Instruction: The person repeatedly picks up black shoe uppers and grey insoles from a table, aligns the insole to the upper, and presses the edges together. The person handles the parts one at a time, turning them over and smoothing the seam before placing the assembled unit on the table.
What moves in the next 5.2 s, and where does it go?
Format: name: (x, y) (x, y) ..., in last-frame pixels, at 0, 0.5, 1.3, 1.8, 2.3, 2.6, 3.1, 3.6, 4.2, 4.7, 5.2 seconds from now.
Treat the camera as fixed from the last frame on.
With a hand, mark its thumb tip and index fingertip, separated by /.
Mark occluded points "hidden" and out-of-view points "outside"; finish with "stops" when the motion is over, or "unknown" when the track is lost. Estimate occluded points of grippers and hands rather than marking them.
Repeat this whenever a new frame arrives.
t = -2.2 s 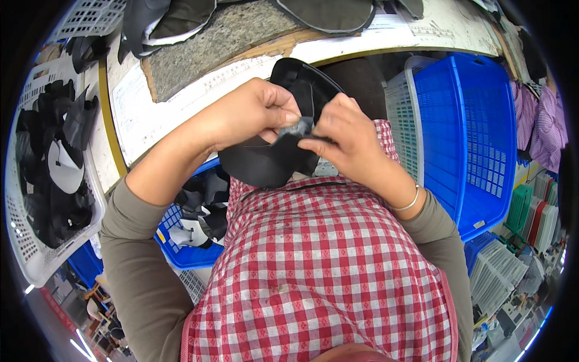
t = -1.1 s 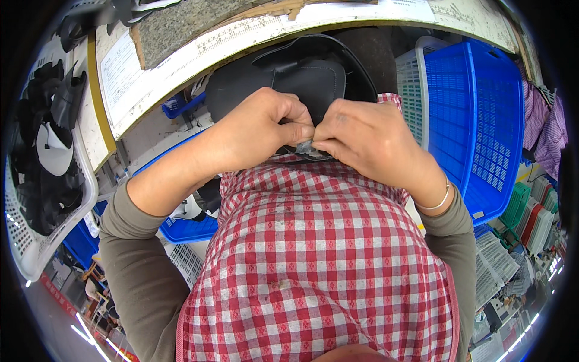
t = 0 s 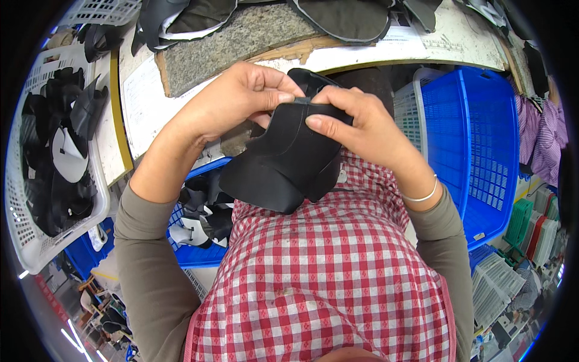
black leather shoe upper: (285, 158) (285, 158) (271, 158) (299, 150) (282, 156) (312, 156) (335, 157) (225, 30) (95, 90) stops
black shoe upper with olive lining: (181, 20) (181, 20) (181, 20) (181, 20) (181, 20) (181, 20) (181, 20) (181, 20) (181, 20) (201, 25) (194, 77)
left hand: (293, 97)/(303, 100) (298, 100)/(304, 105) (295, 115)/(287, 111) (309, 112)/(300, 109) (329, 114)/(321, 114) (328, 136)/(319, 132) (321, 154)/(317, 145) (229, 116)/(189, 71) (129, 22)/(121, 15) (158, 82)/(161, 63) (214, 136)/(205, 122)
right hand: (307, 125)/(313, 112) (308, 126)/(319, 119) (309, 129)/(311, 115) (326, 127)/(330, 121) (317, 136)/(326, 124) (350, 135)/(358, 137) (373, 158)/(377, 153) (231, 135)/(220, 112) (244, 148)/(240, 146) (274, 48)/(263, 39) (279, 93)/(287, 75)

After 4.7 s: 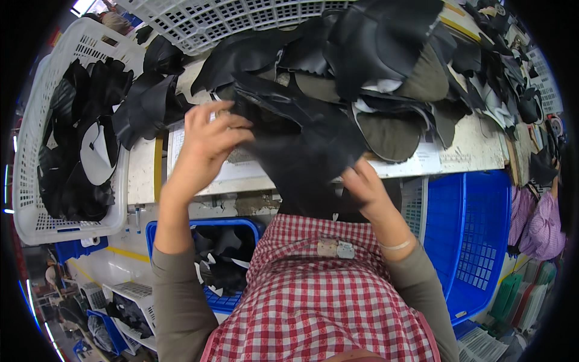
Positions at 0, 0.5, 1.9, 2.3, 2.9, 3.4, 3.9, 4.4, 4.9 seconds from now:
black shoe upper with olive lining: (303, 140) (283, 158) (292, 142) (295, 126) (301, 118) (291, 142) (290, 137) (281, 89) (315, 113)
left hand: (228, 149)/(236, 133) (266, 216)/(265, 204) (266, 214)/(279, 204) (278, 203)/(294, 197) (268, 194)/(275, 188) (281, 225)/(289, 208) (259, 219)/(275, 194) (331, 233)/(366, 199) (339, 154)/(363, 125)
right hand: (340, 168)/(329, 150) (331, 200)/(343, 190) (330, 184)/(308, 211) (329, 200)/(337, 151) (337, 177)/(332, 172) (337, 205)/(334, 198) (336, 228)/(325, 213) (319, 128)/(327, 127) (349, 141)/(353, 163)

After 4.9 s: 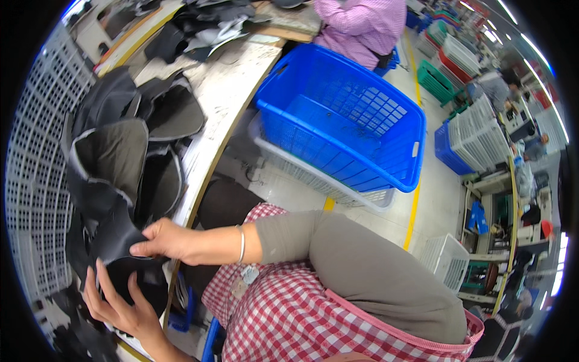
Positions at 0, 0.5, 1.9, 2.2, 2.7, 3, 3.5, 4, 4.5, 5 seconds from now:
black shoe upper with olive lining: (118, 249) (131, 284) (172, 265) (218, 243) (211, 251) (207, 261) stops
left hand: (122, 273)/(97, 261) (160, 306)/(149, 303) (155, 331)/(163, 330) (209, 299)/(211, 298) (231, 302)/(222, 285) (222, 297)/(208, 290) (229, 278)/(227, 274) (227, 281)/(224, 270) (229, 285)/(227, 274) (228, 279)/(225, 282)
right hand: (131, 247)/(148, 252) (145, 274)/(151, 277) (194, 286)/(184, 272) (245, 278)/(245, 273) (243, 280)/(243, 278) (247, 280)/(243, 278) (243, 274)/(239, 266) (232, 273)/(234, 260) (233, 274)/(238, 261) (228, 263)/(232, 254)

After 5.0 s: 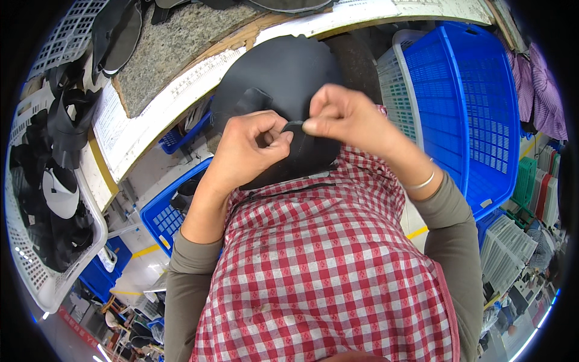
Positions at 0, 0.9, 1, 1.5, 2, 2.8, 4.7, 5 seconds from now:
black shoe upper with olive lining: (280, 104) (285, 157) (287, 154) (287, 154) (284, 156) stops
left hand: (284, 142)/(278, 143) (237, 132)/(255, 119) (242, 142)/(263, 116) (267, 144)/(285, 134) (270, 134)/(280, 126) (249, 141)/(267, 127) (262, 136)/(253, 125) (256, 114)/(255, 75)
right hand: (304, 125)/(317, 120) (307, 165)/(324, 158) (304, 166)/(321, 158) (300, 157)/(319, 144) (298, 143)/(310, 133) (294, 162)/(310, 147) (266, 150)/(280, 136) (286, 150)/(287, 128)

